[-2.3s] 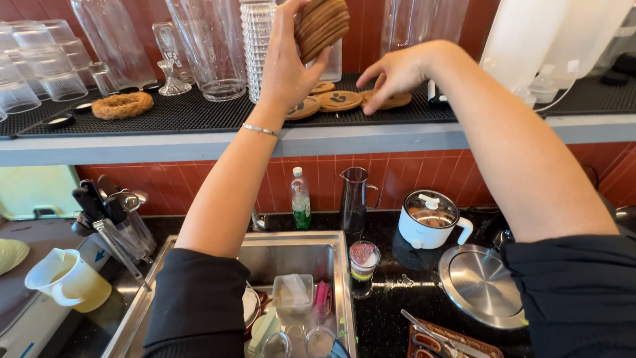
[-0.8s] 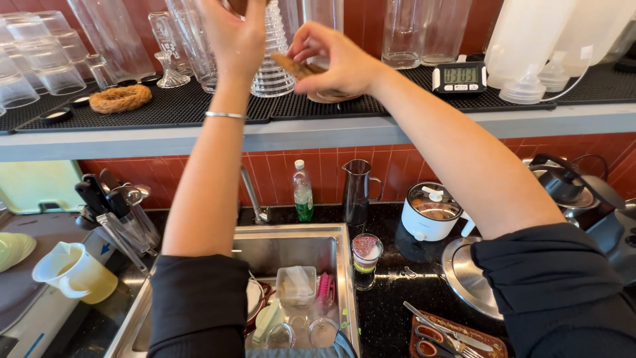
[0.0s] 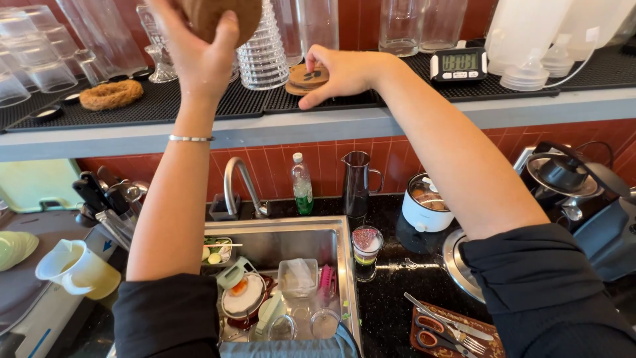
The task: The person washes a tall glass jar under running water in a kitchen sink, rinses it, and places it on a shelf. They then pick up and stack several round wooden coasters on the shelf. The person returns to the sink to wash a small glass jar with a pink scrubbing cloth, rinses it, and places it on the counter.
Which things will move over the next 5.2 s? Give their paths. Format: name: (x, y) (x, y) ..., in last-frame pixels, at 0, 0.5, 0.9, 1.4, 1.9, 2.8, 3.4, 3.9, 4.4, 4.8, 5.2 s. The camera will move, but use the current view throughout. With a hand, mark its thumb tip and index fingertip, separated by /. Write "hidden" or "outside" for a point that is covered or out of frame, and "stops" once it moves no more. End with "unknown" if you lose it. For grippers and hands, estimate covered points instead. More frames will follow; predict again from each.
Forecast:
stack of round wooden coasters: (221, 18) (271, 38) (308, 65) (319, 70) (262, 44) (317, 69) (329, 61) (327, 62) (338, 62) (343, 42) (345, 57)
round wooden coaster: (308, 75) (308, 68) (343, 38) hidden hidden hidden hidden hidden hidden hidden hidden
round wooden coaster: (306, 87) (311, 75) (350, 52) hidden hidden hidden hidden hidden hidden hidden hidden
left hand: (228, 27)/outside (269, 40)/(249, 6) (305, 73)/(301, 27) (324, 88)/(299, 17) (275, 35)/(250, 19) (323, 85)/(303, 30) (336, 64)/(306, 11) (344, 67)/(306, 25) (355, 76)/(315, 23) (358, 58)/outside (358, 62)/(343, 36)
right hand: (304, 100)/(314, 68) (319, 82)/(321, 57) (331, 21)/(335, 13) (329, 6)/(303, 15) (309, 76)/(315, 64) (336, 15)/(322, 43) (337, 10)/(320, 22) (331, 16)/(317, 27) (345, 20)/(329, 27) outside/(337, 2) unknown

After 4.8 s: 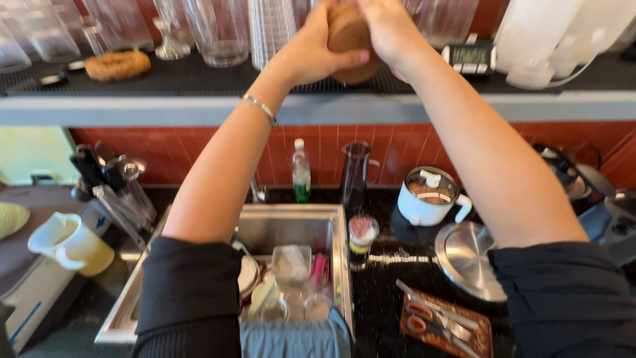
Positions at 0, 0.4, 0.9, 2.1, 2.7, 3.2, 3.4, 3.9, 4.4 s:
stack of round wooden coasters: (351, 42) (352, 57) (348, 106) outside outside outside outside outside outside
left hand: (366, 58)/outside (365, 62)/(350, 37) (341, 122)/(327, 85) outside outside outside outside outside outside

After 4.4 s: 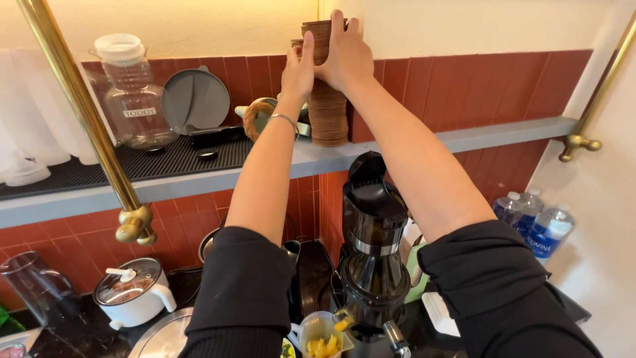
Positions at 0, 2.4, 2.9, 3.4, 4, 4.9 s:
left hand: (309, 33)/(301, 44) (311, 42)/(304, 30) (331, 98)/(327, 84) outside outside outside

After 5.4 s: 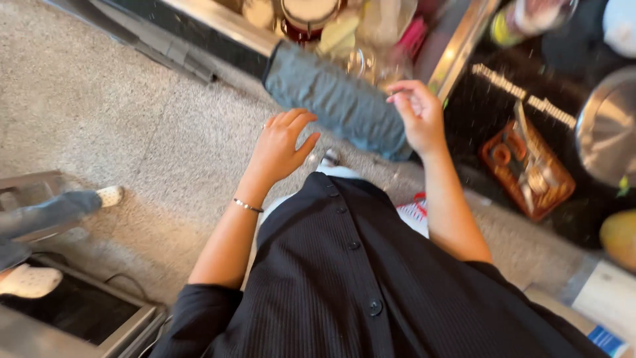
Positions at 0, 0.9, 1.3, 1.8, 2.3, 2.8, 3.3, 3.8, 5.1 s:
small clear glass jar: (258, 12) (258, 12) (254, 5) (254, 10) (266, 2) outside outside (284, 8) (286, 16)
left hand: (317, 136)/(313, 120) outside (236, 14)/outside (233, 5)/outside (243, 10)/outside outside outside outside outside
right hand: (394, 97)/(391, 90) (349, 27)/(349, 26) (336, 21)/(339, 21) (337, 23)/(339, 24) (313, 6)/outside outside outside (280, 21)/outside (278, 25)/outside

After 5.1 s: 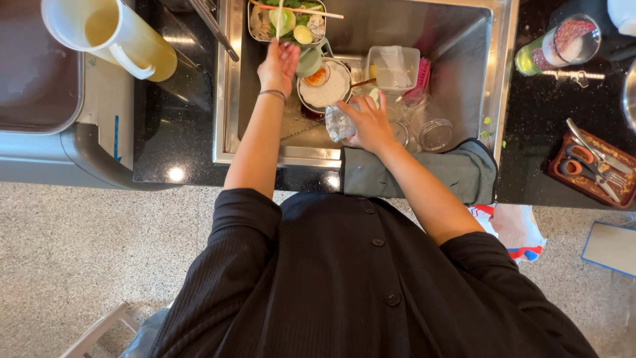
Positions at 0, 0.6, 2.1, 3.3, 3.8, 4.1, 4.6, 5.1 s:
small clear glass jar: (341, 123) (340, 122) (379, 101) (354, 79) (372, 42) (361, 50) (364, 68) (366, 58)
pale drinking straw: (279, 20) (288, 23) outside stops
left hand: (273, 38)/(286, 43) (295, 38)/(294, 33) (313, 122)/(306, 107) (373, 94)/(350, 63) (391, 67)/(365, 32) (373, 54)/(363, 42) (371, 89)/(363, 46) (376, 83)/(376, 45)
right hand: (345, 142)/(337, 104) (346, 141)/(340, 103) (362, 123)/(390, 81) outside (364, 6)/(366, 34) (355, 43)/(358, 52) (364, 41)/(360, 60) (372, 42)/(366, 65)

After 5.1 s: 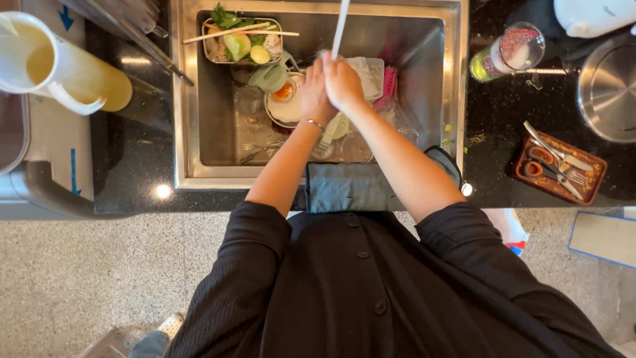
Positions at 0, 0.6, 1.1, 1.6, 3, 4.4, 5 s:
small clear glass jar: (324, 70) (321, 81) (340, 97) (363, 103) (356, 66) (333, 79) (322, 106)
left hand: (338, 93)/(330, 57) (342, 101)/(320, 73) (344, 121)/(346, 76) (367, 127)/(373, 81) (355, 93)/(350, 41) (349, 96)/(322, 62) (312, 84)/(325, 87)
right hand: (327, 54)/(325, 76) (311, 71)/(318, 77) (352, 88)/(353, 73) (372, 111)/(375, 105) (348, 51)/(351, 43) outside (366, 0)/(351, 10)

